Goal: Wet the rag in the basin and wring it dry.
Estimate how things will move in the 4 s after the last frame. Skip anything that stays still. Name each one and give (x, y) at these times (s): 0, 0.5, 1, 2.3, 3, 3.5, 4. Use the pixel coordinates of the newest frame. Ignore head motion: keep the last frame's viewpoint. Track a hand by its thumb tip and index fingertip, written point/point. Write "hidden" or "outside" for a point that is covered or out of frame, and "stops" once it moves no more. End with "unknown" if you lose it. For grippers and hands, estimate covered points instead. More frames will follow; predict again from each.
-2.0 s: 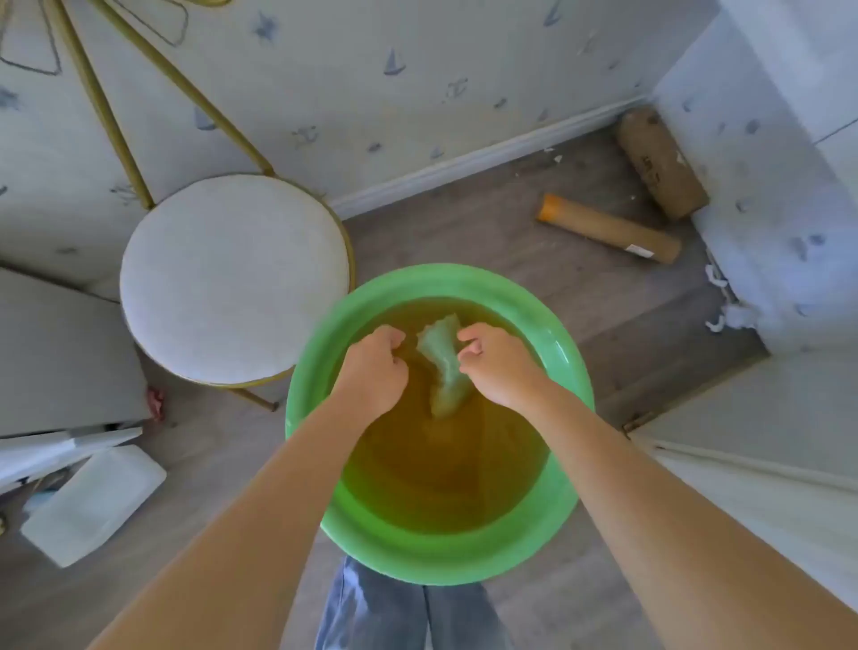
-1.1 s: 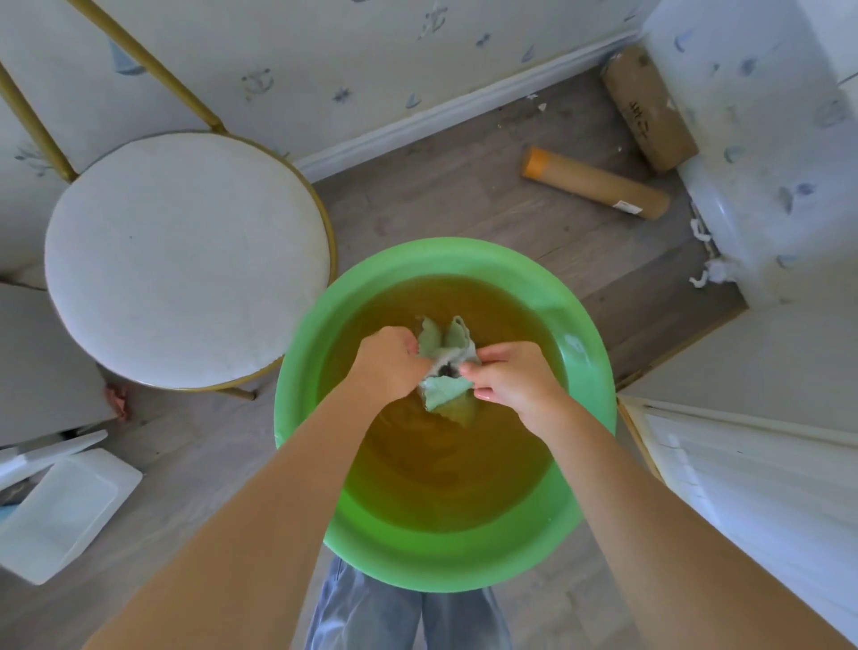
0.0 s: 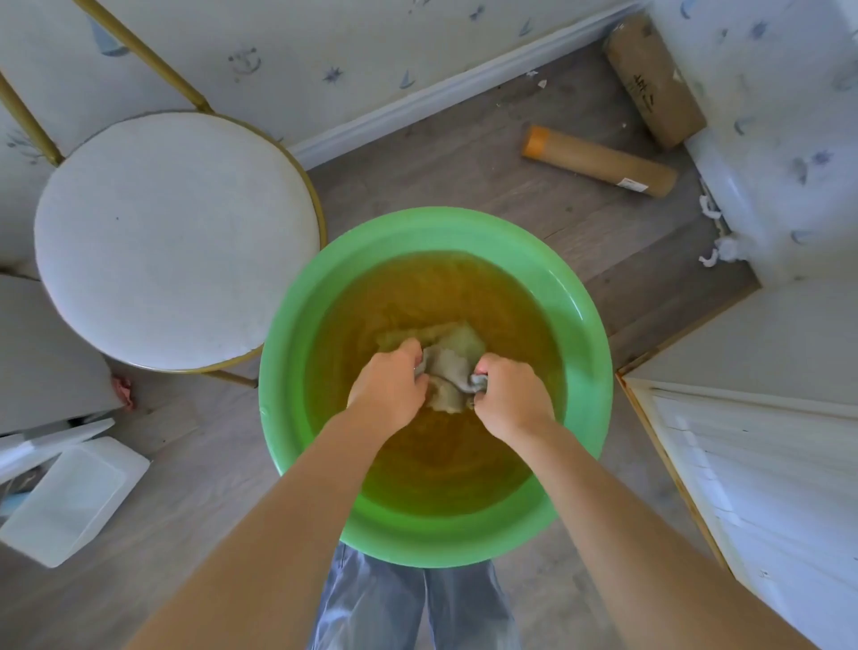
green cleaning rag: (444, 366) (485, 365) (482, 372) (477, 378) (459, 383) (459, 388) (479, 328)
left hand: (420, 366)/(415, 364) (476, 366)/(487, 368) (452, 365)/(472, 353) (496, 429)/(493, 415) (455, 392)/(470, 408) (454, 405)/(469, 416) (523, 324)/(494, 314)
right hand: (479, 383)/(476, 381) (505, 353)/(491, 341) (500, 317)/(512, 294) (454, 275)/(473, 335) (462, 316)/(464, 348) (473, 324)/(466, 354) (492, 292)/(487, 315)

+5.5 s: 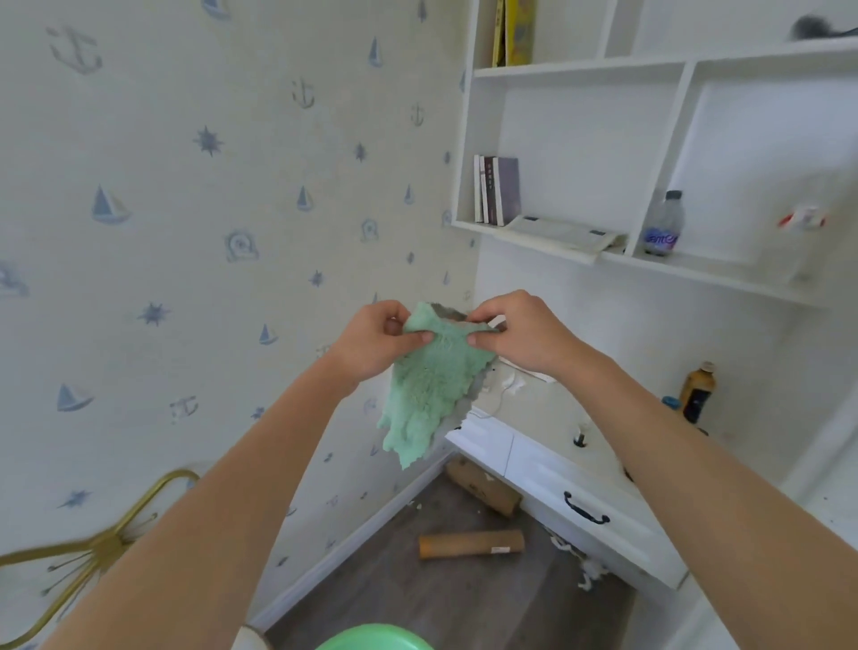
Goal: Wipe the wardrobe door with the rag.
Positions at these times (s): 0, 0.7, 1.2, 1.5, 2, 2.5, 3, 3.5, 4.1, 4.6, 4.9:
green cleaning rag: (432, 377) (426, 362) (430, 357) (425, 367) (439, 342) (507, 348) (490, 357) (623, 386) outside outside outside
left hand: (430, 338)/(414, 336) (425, 317)/(423, 301) (412, 316)/(434, 296) (414, 315)/(431, 298) (422, 289)/(436, 291) (489, 304)/(507, 295) (505, 322)/(488, 310) (598, 337)/(566, 331) outside outside outside
right hand: (467, 337)/(461, 322) (475, 307)/(474, 295) (465, 310)/(453, 293) (460, 319)/(456, 316) (468, 278)/(457, 265) (539, 254)/(539, 245) (516, 325)/(538, 306) (675, 339)/(660, 327) outside outside outside

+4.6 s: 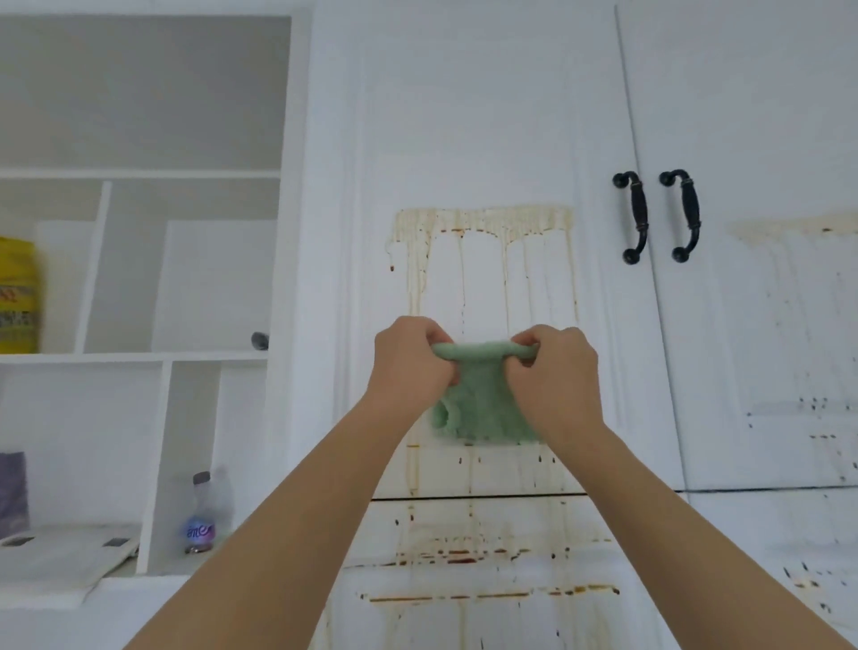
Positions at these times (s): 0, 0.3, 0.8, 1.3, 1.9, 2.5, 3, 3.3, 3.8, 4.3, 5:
green cleaning rag: (480, 393) (465, 330) (376, 232) (540, 211) (525, 262) (451, 223) (374, 265) (369, 380) (527, 370) (575, 327) (345, 439)
left hand: (448, 372)/(453, 356) (394, 301)/(411, 292) (330, 229)/(339, 194) (391, 239)/(395, 206) (369, 262)/(370, 227) (329, 260)/(332, 218) (311, 258)/(316, 229) (350, 284)/(351, 248) (447, 320)/(438, 278) (457, 327)/(439, 278) (324, 359)/(334, 314)
right hand: (518, 348)/(514, 337) (454, 328)/(476, 292) (340, 243)/(342, 188) (515, 210)/(543, 165) (497, 267)/(514, 213) (417, 229)/(432, 175) (337, 276)/(344, 221) (339, 408)/(340, 350) (497, 408)/(500, 331) (544, 344)/(567, 275) (324, 487)/(314, 420)

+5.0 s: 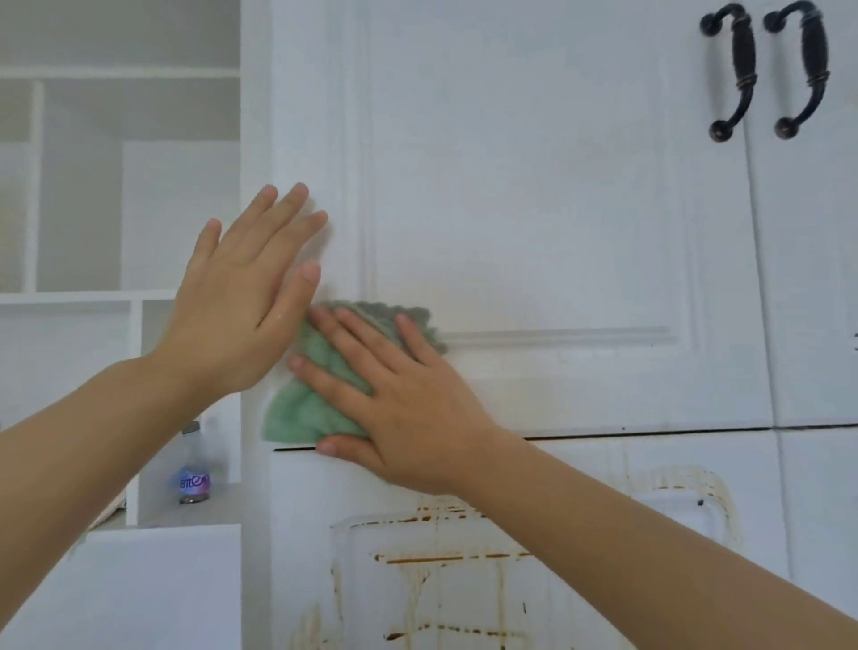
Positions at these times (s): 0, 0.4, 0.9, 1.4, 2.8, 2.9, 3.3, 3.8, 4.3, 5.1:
green cleaning rag: (346, 373) (470, 372) (628, 374) (625, 364) (359, 451) (422, 466) (600, 469) (441, 470) (729, 462) (412, 540)
left hand: (312, 259)/(323, 206) (390, 292)/(389, 246) (446, 298)/(440, 241) (441, 299)/(438, 243) (324, 352)/(338, 291) (368, 366)/(378, 304) (412, 384)/(412, 319) (476, 354)/(487, 304) (563, 367)/(564, 319) (357, 384)/(371, 329)
right hand: (322, 433)/(304, 351) (453, 417)/(434, 338) (593, 398)/(585, 325) (601, 396)/(587, 325) (338, 510)/(315, 429) (397, 518)/(371, 439) (569, 505)/(555, 418) (430, 516)/(404, 442) (688, 485)/(692, 403) (387, 601)/(369, 511)

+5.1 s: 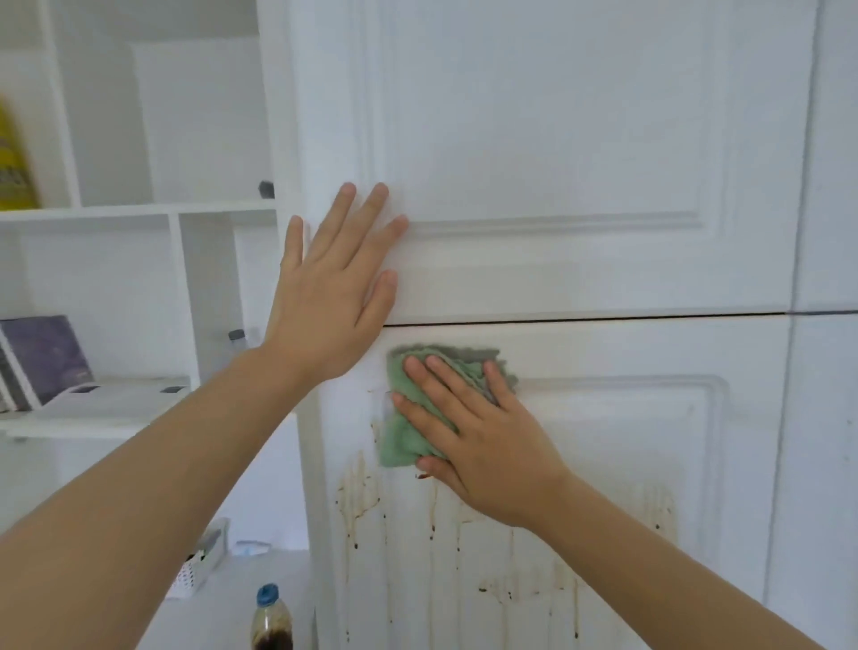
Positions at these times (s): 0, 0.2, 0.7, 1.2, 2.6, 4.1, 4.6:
green cleaning rag: (437, 405) (398, 401) (409, 428) (409, 412) (382, 306) (742, 362) (446, 368)
left hand: (387, 265)/(398, 217) (346, 273)/(356, 222) (351, 317)/(359, 258) (352, 314)/(361, 259) (337, 253)/(347, 202) (513, 259)/(521, 206) (438, 260)/(447, 208)
right hand: (417, 449)/(400, 381) (379, 442)/(365, 374) (388, 463)/(377, 401) (390, 442)/(375, 383) (338, 343)/(336, 274) (686, 362)/(747, 308) (431, 398)/(414, 336)

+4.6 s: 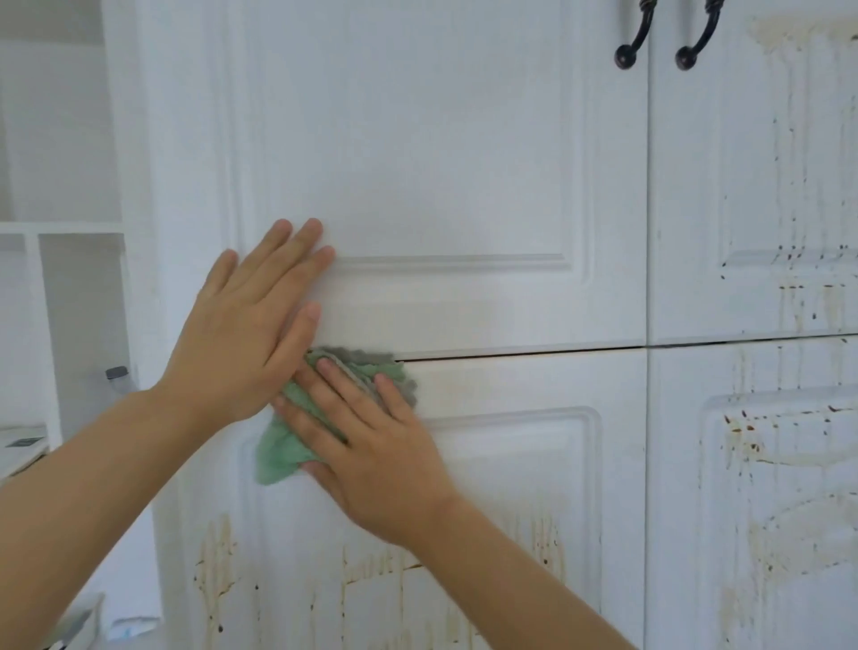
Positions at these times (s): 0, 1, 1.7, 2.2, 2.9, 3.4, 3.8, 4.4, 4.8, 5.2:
green cleaning rag: (330, 411) (566, 312) (342, 313) (221, 281) (223, 385) (243, 558) (374, 478) (573, 491) (599, 406) (609, 570)
left hand: (309, 299)/(325, 243) (410, 287)/(416, 240) (201, 303)/(214, 251) (106, 340)/(112, 271) (108, 421)/(125, 356) (176, 440)/(193, 367) (309, 413)/(321, 347) (393, 402)/(409, 350) (506, 386)/(526, 344) (507, 389)/(523, 345)
right hand: (313, 445)/(294, 379) (531, 326)/(562, 261) (285, 341)/(319, 272) (180, 319)/(192, 244) (175, 426)/(186, 352) (211, 601)/(188, 534) (344, 524)/(340, 451) (541, 512)/(567, 445) (560, 419)/(605, 362) (571, 581)/(599, 515)

